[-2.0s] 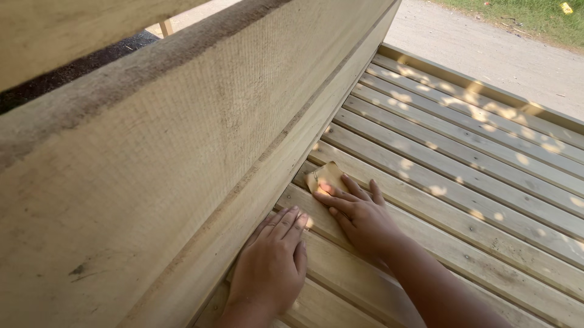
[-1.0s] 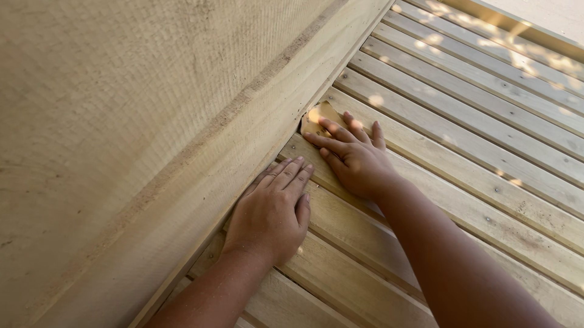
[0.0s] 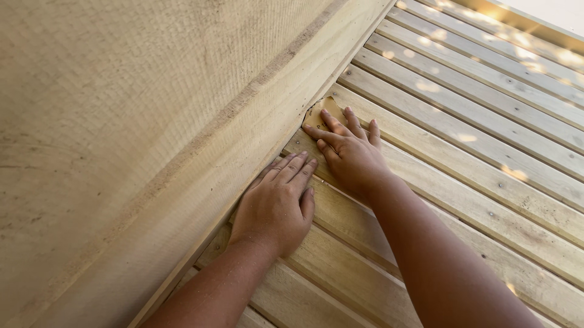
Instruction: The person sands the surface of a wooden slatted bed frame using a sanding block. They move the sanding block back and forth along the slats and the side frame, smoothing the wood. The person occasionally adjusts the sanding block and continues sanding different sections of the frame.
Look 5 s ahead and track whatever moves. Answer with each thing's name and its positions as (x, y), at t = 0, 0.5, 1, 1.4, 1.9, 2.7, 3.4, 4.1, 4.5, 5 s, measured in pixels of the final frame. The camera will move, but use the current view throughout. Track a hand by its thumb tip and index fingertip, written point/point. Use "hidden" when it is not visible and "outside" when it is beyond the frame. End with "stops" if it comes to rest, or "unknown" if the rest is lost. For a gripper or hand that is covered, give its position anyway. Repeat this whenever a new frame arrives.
folded tan sandpaper: (325, 117) (326, 111) (327, 113) (327, 118) (336, 115) (402, 149) (445, 164) (310, 189) (310, 139) (298, 152)
left hand: (309, 185)/(308, 158) (308, 189)/(307, 162) (298, 189)/(297, 165) (291, 187)/(290, 158) (293, 188)/(292, 165) (288, 184)/(286, 163) (287, 185)/(287, 162) (267, 218)/(271, 183) (260, 236)/(260, 189) (260, 236)/(261, 192)
right hand: (321, 142)/(306, 131) (317, 137)/(315, 110) (315, 135)/(314, 113) (318, 139)/(317, 118) (330, 141)/(326, 116) (397, 175)/(394, 151) (432, 182)/(434, 159) (302, 224)/(305, 191) (291, 165)/(295, 139) (286, 181)/(283, 150)

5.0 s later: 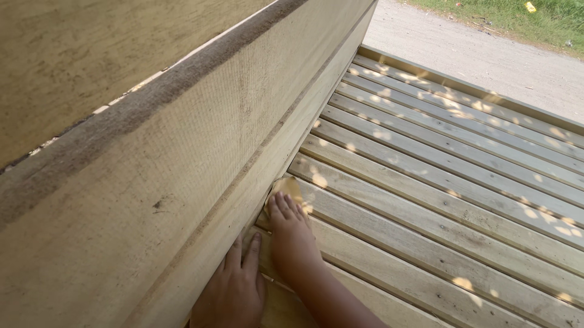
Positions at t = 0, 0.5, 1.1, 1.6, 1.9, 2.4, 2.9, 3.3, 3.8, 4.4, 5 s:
folded tan sandpaper: (285, 194) (278, 206) (274, 210) (297, 238) (278, 207) (288, 208) (275, 204) (317, 224) (318, 223) (280, 203) (279, 205)
left hand: (258, 273)/(256, 232) (257, 269)/(254, 233) (255, 270)/(247, 235) (254, 270)/(247, 231) (250, 267)/(244, 230) (252, 261)/(247, 228) (257, 264)/(252, 230) (258, 266)/(254, 234) (260, 267)/(253, 232) (259, 265)/(254, 231) (258, 261)/(253, 231)
right hand: (276, 221)/(272, 194) (267, 239)/(265, 212) (276, 240)/(268, 213) (303, 278)/(287, 246) (281, 239)/(272, 215) (284, 235)/(276, 213) (281, 240)/(266, 221) (316, 260)/(299, 235) (314, 256)/(297, 231) (282, 238)/(269, 219) (284, 240)/(270, 221)

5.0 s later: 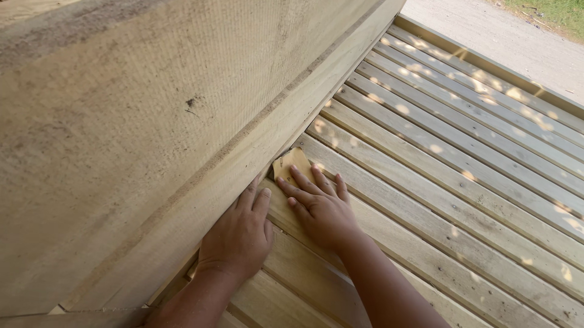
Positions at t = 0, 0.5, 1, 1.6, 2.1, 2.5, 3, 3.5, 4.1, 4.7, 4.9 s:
folded tan sandpaper: (292, 167) (290, 165) (295, 168) (329, 187) (325, 186) (289, 163) (309, 156) (449, 237) (478, 253) (400, 218) (398, 216)
left hand: (266, 216)/(264, 188) (268, 215)/(266, 187) (268, 217)/(266, 187) (268, 217)/(267, 186) (268, 217)/(267, 189) (268, 216)/(266, 187) (267, 219)/(267, 189) (259, 217)/(260, 187) (257, 216)/(257, 188) (333, 249)/(334, 214) (329, 245)/(332, 210)
right hand: (293, 201)/(281, 182) (289, 197)/(279, 178) (293, 203)/(283, 181) (324, 220)/(311, 196) (324, 217)/(309, 196) (283, 197)/(275, 176) (300, 184)/(295, 160) (430, 258)/(433, 233) (454, 270)/(457, 244) (388, 246)/(388, 218) (383, 247)/(387, 221)

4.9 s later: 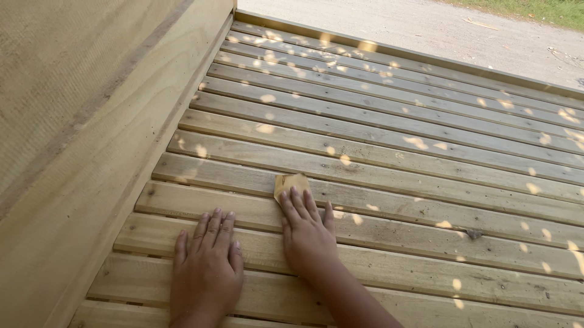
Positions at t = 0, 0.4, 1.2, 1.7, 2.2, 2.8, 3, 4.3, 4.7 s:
folded tan sandpaper: (291, 190) (308, 157) (303, 208) (287, 211) (282, 205) (258, 160) (297, 170) (202, 141) (250, 183)
left hand: (233, 244)/(227, 210) (233, 244)/(227, 211) (234, 246)/(228, 212) (236, 245)/(229, 212) (239, 244)/(231, 211) (241, 243)/(226, 211) (235, 240)/(227, 210) (197, 229)/(192, 204) (196, 235)/(193, 207)
right hand: (286, 222)/(286, 197) (294, 184)/(297, 161) (280, 234)/(290, 198) (268, 243)/(279, 207) (262, 238)/(270, 200) (251, 181)/(251, 171) (303, 198)/(302, 173) (191, 171)/(185, 148) (241, 214)/(236, 191)

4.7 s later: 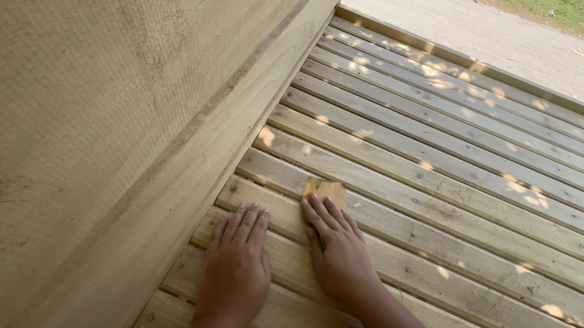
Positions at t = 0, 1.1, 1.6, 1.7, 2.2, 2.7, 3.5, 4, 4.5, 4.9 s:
folded tan sandpaper: (324, 196) (223, 198) (232, 203) (287, 230) (242, 205) (232, 183) (350, 272) (351, 280) (287, 263) (312, 274)
left hand: (263, 241)/(264, 209) (243, 211)/(238, 194) (265, 226)/(263, 215) (307, 246)/(303, 231) (270, 215)/(261, 203) (247, 192)/(234, 180) (357, 300)/(358, 274) (353, 307)/(358, 287) (303, 290)/(309, 272) (325, 290)/(330, 276)
right hand: (309, 228)/(306, 200) (421, 275)/(443, 250) (417, 277)/(441, 255) (415, 276)/(439, 253) (414, 277)/(440, 254) (416, 276)/(439, 253) (425, 272)/(444, 248) (421, 267)/(441, 244) (418, 265)/(437, 241) (382, 272)/(395, 237)

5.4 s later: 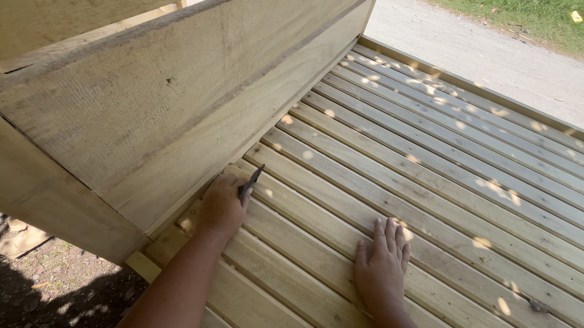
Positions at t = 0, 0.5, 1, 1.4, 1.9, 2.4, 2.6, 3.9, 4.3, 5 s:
folded tan sandpaper: (237, 179) (281, 202) (281, 202) (328, 233) (328, 235) (333, 239) (270, 195) (306, 225) (279, 200) (253, 240)
left hand: (248, 192)/(243, 186) (290, 221)/(285, 217) (287, 222)/(285, 213) (334, 249)/(339, 246) (332, 254)/(336, 248) (340, 254)/(342, 250) (275, 212)/(271, 204) (225, 235)/(215, 230) (215, 232)/(212, 228) (189, 224)/(191, 219)
right hand: (361, 241)/(381, 218) (362, 243)/(380, 222) (369, 245)/(379, 224) (371, 247)/(373, 226) (374, 249)/(375, 227) (376, 250)/(377, 227) (377, 246)/(380, 226) (314, 255)/(302, 228) (297, 233)/(279, 207) (253, 274)/(241, 243)

